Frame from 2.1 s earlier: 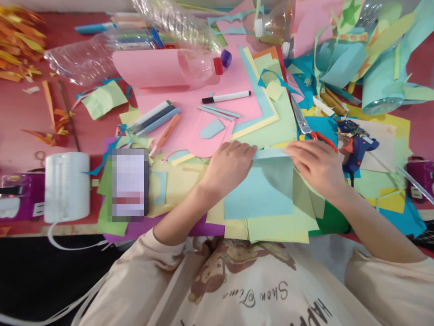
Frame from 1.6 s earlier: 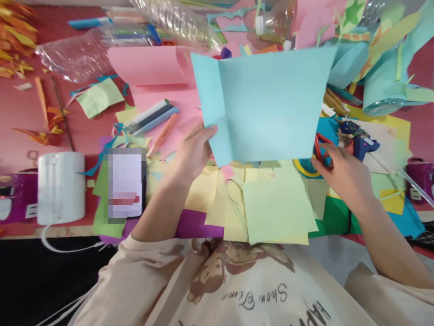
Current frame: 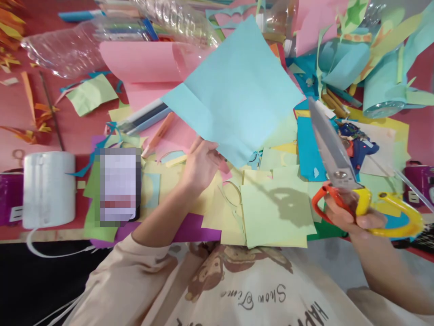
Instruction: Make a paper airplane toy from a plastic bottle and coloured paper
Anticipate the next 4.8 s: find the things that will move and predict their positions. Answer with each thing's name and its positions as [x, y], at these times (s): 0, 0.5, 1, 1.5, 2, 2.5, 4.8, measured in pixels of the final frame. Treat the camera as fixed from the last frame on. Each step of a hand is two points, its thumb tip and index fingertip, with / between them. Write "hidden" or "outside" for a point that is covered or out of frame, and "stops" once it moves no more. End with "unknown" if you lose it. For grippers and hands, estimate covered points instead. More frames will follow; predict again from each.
light blue paper sheet: [237, 95] [234, 95] [234, 94] [251, 90] [254, 90] [253, 92] [271, 116]
red and yellow scissors: [346, 186] [336, 184] [322, 193] [305, 196] [297, 194] [293, 191] [296, 195]
left hand: [218, 145]/[213, 140] [218, 143]/[213, 140] [215, 145]/[211, 138] [221, 149]/[216, 146] [225, 149]/[222, 142] [226, 151]/[225, 141] [241, 159]/[232, 159]
right hand: [348, 215]/[312, 189] [359, 200]/[317, 186] [341, 200]/[302, 197] [316, 213]/[291, 202] [302, 205]/[280, 198] [301, 206]/[281, 199] [306, 215]/[282, 201]

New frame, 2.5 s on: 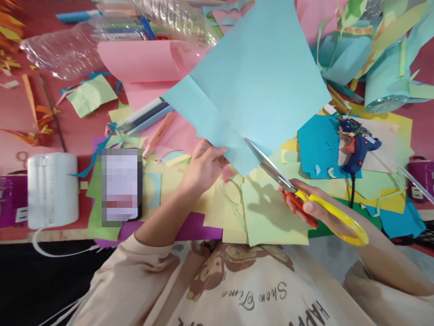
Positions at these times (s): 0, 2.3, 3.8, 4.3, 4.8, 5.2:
light blue paper sheet: [252, 89] [271, 113] [275, 122] [276, 126] [272, 135] [275, 135]
red and yellow scissors: [293, 188] [297, 194] hidden [295, 196] [297, 197] [299, 199]
left hand: [226, 149]/[225, 139] [241, 157]/[232, 158] [249, 164]/[245, 158] [253, 166]/[246, 159] [237, 150]/[237, 159] [242, 150]/[237, 156]
right hand: [302, 203]/[282, 197] [308, 212]/[283, 198] unknown

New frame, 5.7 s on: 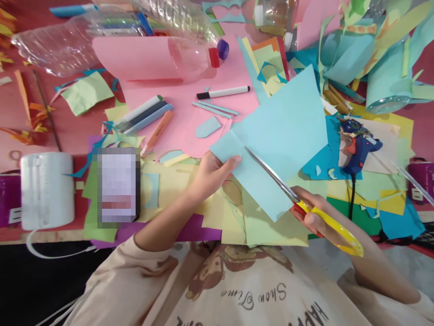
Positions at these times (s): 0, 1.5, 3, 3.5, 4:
light blue paper sheet: [281, 136] [277, 147] [280, 149] [282, 150] [284, 151]
red and yellow scissors: [297, 201] [292, 200] [288, 200] [287, 198] [285, 196]
left hand: [241, 155]/[234, 160] [240, 154]/[242, 145] [243, 155]/[236, 166] [248, 161]/[244, 171] [249, 162]/[241, 173]
right hand: [303, 217]/[286, 207] [302, 220]/[281, 210] [298, 220]/[274, 207] unknown

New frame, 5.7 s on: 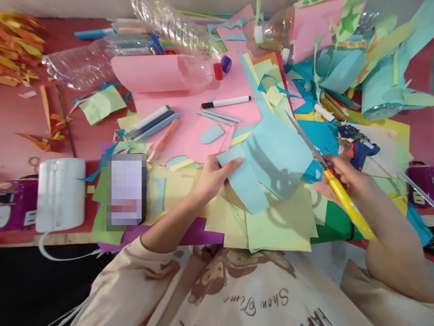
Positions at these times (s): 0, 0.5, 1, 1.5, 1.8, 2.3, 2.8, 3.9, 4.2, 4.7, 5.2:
light blue paper strip: [245, 181] [246, 181] [242, 183] [247, 169] [266, 138] [264, 138] [278, 152] [272, 159] [265, 153] [263, 168] [270, 166]
red and yellow scissors: [327, 170] [299, 141] [299, 136] stops
left hand: [242, 158]/[232, 171] [243, 156]/[233, 172] [249, 146]/[239, 160] [240, 132]/[248, 139] [235, 140]/[234, 115] [243, 144]/[236, 127] [243, 145]/[239, 128] [259, 157]/[253, 154] [254, 154]/[246, 149] [255, 160]/[253, 151] [255, 163]/[253, 154]
right hand: [308, 182]/[315, 170] [293, 147]/[297, 132] [259, 190]/[248, 180] [251, 186]/[250, 182] [267, 166]/[260, 151] [266, 175]/[253, 173] [274, 155]/[268, 169] [260, 169]/[262, 173] [271, 160]/[268, 167] [273, 153]/[277, 160] [270, 155]/[274, 163]

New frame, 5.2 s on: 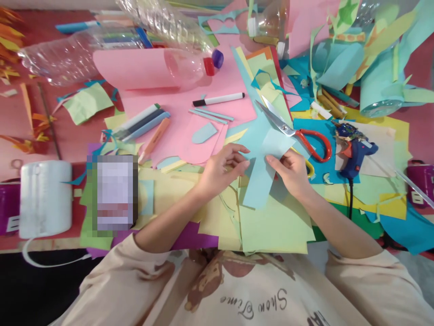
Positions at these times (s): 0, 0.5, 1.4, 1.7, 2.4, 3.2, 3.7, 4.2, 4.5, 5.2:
light blue paper strip: [265, 168] [262, 171] [285, 142] [287, 127] [289, 140] [262, 160] [227, 167] [247, 148] [248, 149] [248, 160]
bottle wrapped in pink paper with red cap: [153, 69] [153, 69] [211, 169] [230, 180] [271, 204] [274, 223] [280, 188] [300, 163] [300, 166] [297, 173]
left hand: [249, 165]/[247, 154] [177, 95]/[150, 32] [210, 157]/[212, 136] unknown
right hand: [265, 156]/[269, 163] [262, 160]/[265, 161] [297, 129]/[297, 142] [301, 129]/[297, 140] [279, 146]/[278, 137] [258, 174]/[257, 144] [259, 185]/[256, 154] [289, 177]/[284, 145] [292, 177]/[283, 150] [290, 181]/[278, 158]

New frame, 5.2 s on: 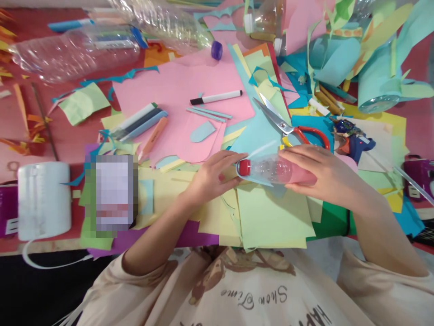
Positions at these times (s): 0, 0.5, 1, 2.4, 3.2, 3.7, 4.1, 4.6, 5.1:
light blue paper strip: [247, 158] [247, 162] [245, 163] [244, 169] [245, 168] [244, 168] [244, 167] [251, 176] [250, 175]
bottle wrapped in pink paper with red cap: [295, 169] [295, 169] [293, 171] [290, 173] [290, 174] [290, 174] [290, 174] [299, 174] [297, 178]
left hand: [242, 176]/[249, 156] [243, 180]/[246, 163] [241, 182]/[247, 163] [251, 190]/[255, 166] [250, 191]/[256, 165] [250, 190]/[255, 165] [249, 189]/[255, 165] [249, 183]/[240, 157] [244, 172]/[239, 174]
right hand: [289, 178]/[276, 155] [279, 184]/[271, 150] [261, 183]/[267, 143] [261, 185]/[264, 154] [260, 186]/[263, 155] [262, 185]/[262, 163] [260, 185]/[262, 164] [268, 181]/[276, 155] [265, 184]/[274, 160]

